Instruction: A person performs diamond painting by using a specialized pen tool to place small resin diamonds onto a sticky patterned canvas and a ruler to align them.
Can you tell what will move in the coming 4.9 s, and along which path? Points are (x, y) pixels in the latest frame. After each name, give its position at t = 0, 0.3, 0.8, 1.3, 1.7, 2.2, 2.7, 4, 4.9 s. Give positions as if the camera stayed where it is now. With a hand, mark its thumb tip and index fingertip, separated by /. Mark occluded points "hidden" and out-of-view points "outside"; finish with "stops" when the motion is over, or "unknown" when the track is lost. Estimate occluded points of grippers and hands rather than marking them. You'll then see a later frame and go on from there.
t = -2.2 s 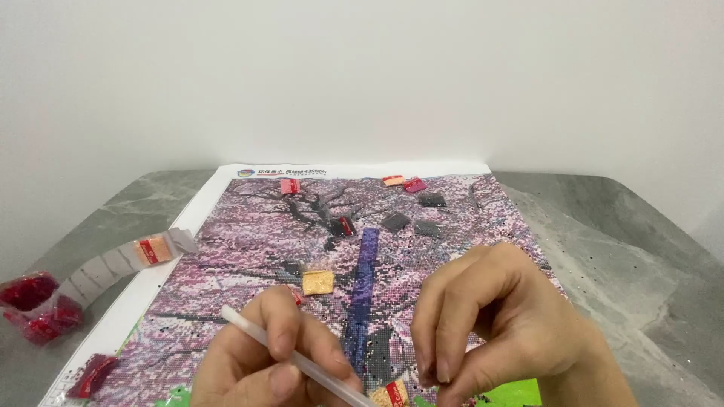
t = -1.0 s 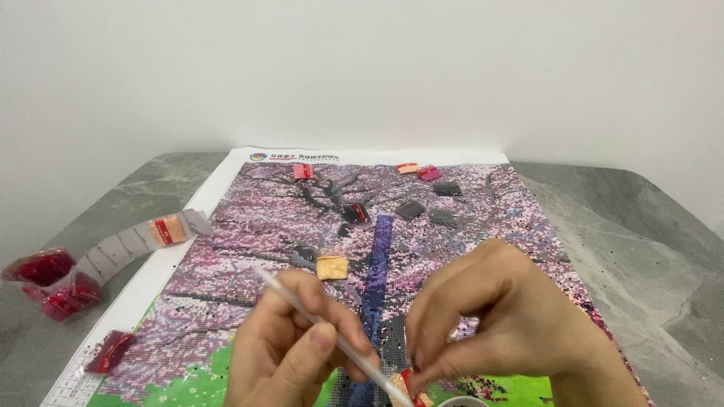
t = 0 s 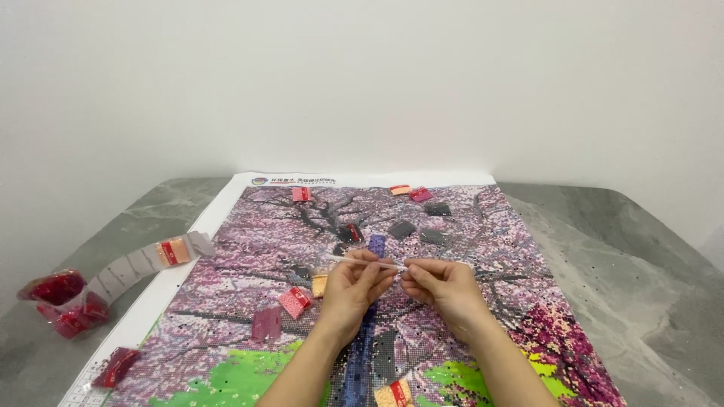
translucent white diamond painting pen: (366, 262) (362, 264) (358, 268) (246, 246) (198, 240) (247, 213) (265, 199) (272, 199) (331, 239)
left hand: (378, 264)/(377, 260) (373, 262)/(372, 268) (375, 264)/(365, 266) (255, 231)/(251, 239) (203, 233)/(197, 232) (247, 205)/(254, 191) (263, 196)/(273, 181) (265, 196)/(279, 183) (330, 238)/(342, 225)
right hand: (411, 272)/(405, 261) (397, 281)/(387, 268) (395, 281)/(397, 270) (419, 260)/(417, 259) (417, 263)/(416, 259) (415, 271)/(414, 261) (570, 198)/(543, 190) outside/(636, 270) (411, 271)/(407, 257)

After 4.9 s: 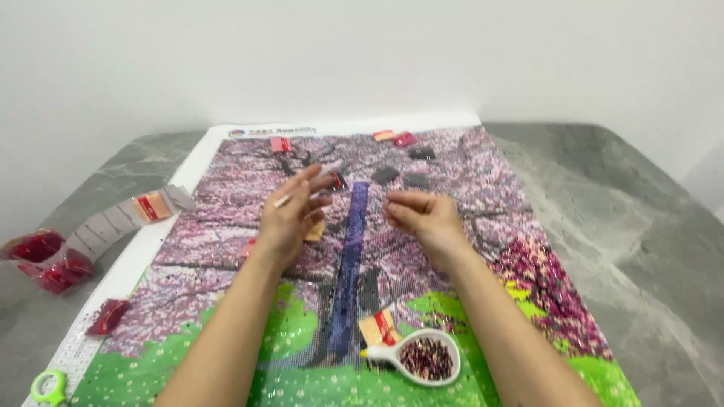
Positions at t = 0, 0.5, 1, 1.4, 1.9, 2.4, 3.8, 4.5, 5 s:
translucent white diamond painting pen: (308, 184) (319, 198) (338, 211) (337, 205) (332, 205) (336, 210) (300, 196) (165, 173) (184, 157)
left hand: (307, 183)/(319, 169) (306, 189)/(329, 187) (343, 205)/(353, 203) (332, 194)/(346, 202) (330, 194)/(338, 202) (345, 210)/(341, 209) (321, 194)/(328, 184) (168, 158)/(179, 147) (199, 141)/(204, 127)
right hand: (390, 211)/(386, 198) (392, 217)/(391, 204) (383, 220)/(379, 210) (384, 217)/(380, 209) (379, 224)/(379, 218) (368, 249)/(372, 231) (377, 217)/(374, 215) (372, 226)/(376, 214) (374, 226)/(375, 213)

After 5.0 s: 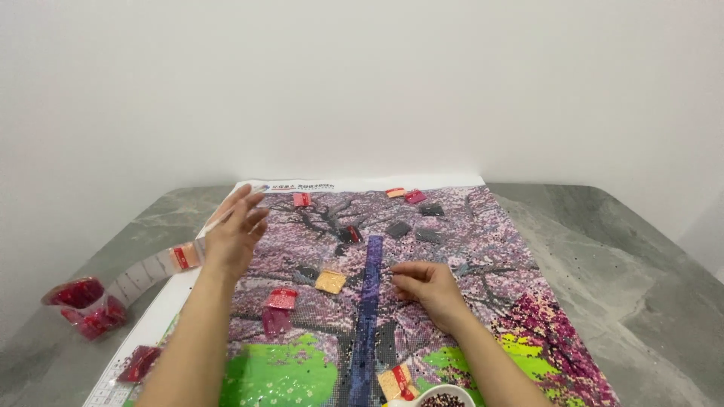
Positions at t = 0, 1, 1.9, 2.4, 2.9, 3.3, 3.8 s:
translucent white diamond painting pen: (226, 215) (306, 251) (322, 255) (268, 235) (317, 243) (347, 273) (342, 274)
left hand: (242, 201)/(245, 188) (314, 237)/(323, 230) (334, 244)/(338, 237) (267, 222)/(275, 215) (321, 232)/(335, 223) (346, 262)/(365, 259) (355, 272)/(366, 273)
right hand: (393, 280)/(393, 268) (397, 281)/(394, 271) (398, 278)/(396, 269) (397, 274)/(395, 266) (389, 264)/(385, 257) (398, 276)/(395, 269) (391, 291)/(385, 282)

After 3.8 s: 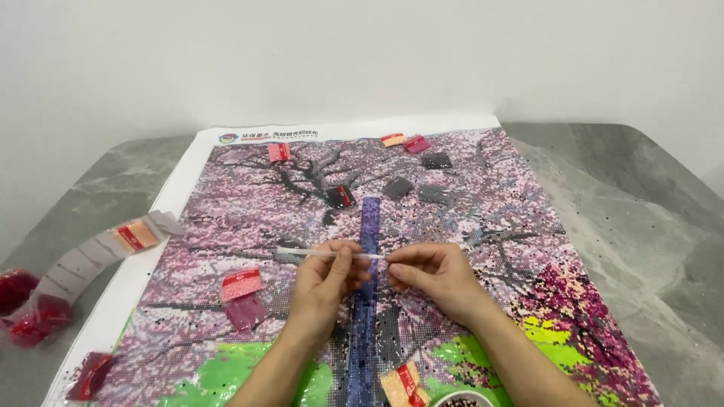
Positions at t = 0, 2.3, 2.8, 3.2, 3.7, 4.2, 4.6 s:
translucent white diamond painting pen: (330, 253) (343, 263) (343, 263) (343, 263) (345, 242) (347, 222) (348, 206)

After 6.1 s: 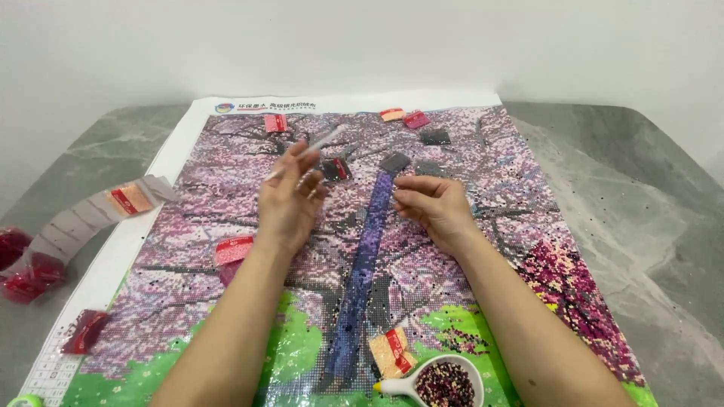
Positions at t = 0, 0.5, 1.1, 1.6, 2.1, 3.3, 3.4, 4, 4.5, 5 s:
translucent white diamond painting pen: (304, 153) (231, 147) (348, 185) (344, 190) (342, 195) (345, 195) (346, 197) (344, 197) (360, 202) (332, 190)
left hand: (290, 160)/(302, 147) (215, 153)/(230, 134) (330, 182)/(348, 171) (318, 180)/(342, 181) (346, 191)/(342, 185) (361, 201)/(354, 197) (360, 201)/(354, 197) (359, 199)/(353, 196) (356, 199)/(357, 175) (328, 181)/(351, 187)
right hand: (398, 198)/(398, 182) (397, 201)/(396, 186) (394, 202)/(394, 189) (390, 206)/(389, 190) (384, 205)/(386, 191) (373, 236)/(381, 224) (373, 237)/(381, 224) (377, 231)/(383, 220) (386, 205)/(382, 197) (389, 202)/(381, 192)

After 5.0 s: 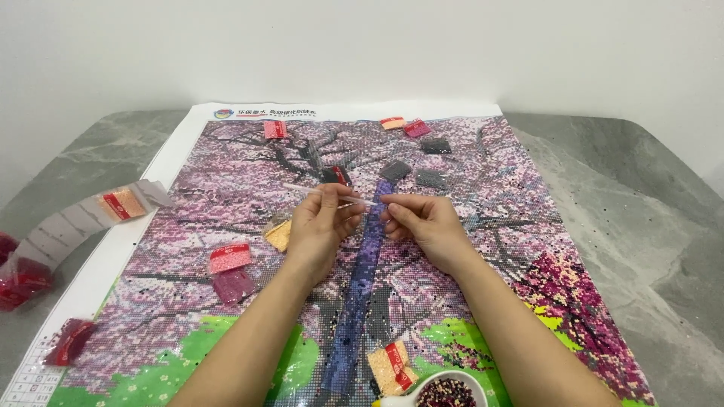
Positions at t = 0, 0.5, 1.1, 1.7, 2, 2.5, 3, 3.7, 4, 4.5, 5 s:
translucent white diamond painting pen: (331, 194) (338, 199) (345, 205) (341, 201) (336, 200) (341, 201) (348, 205) (344, 325) (344, 323) (358, 309) (369, 307)
translucent blue ruler: (363, 277) (363, 277) (363, 277) (363, 277) (363, 277) (363, 277) (363, 277) (363, 277) (359, 270) (357, 264) (359, 260)
left hand: (328, 184)/(351, 192) (343, 193)/(353, 195) (344, 197)/(347, 200) (345, 196)/(346, 198) (336, 190)/(345, 194) (338, 187)/(347, 198) (348, 196)/(357, 208) (361, 347)/(356, 343) (358, 345)/(348, 342) (372, 323)/(376, 322) (378, 321)/(376, 328)
right hand: (390, 207)/(382, 197) (387, 215)/(378, 203) (386, 215)/(379, 207) (377, 230)/(373, 219) (384, 217)/(384, 207) (382, 220)/(377, 207) (418, 256)/(413, 246) (393, 271)/(391, 257) stops

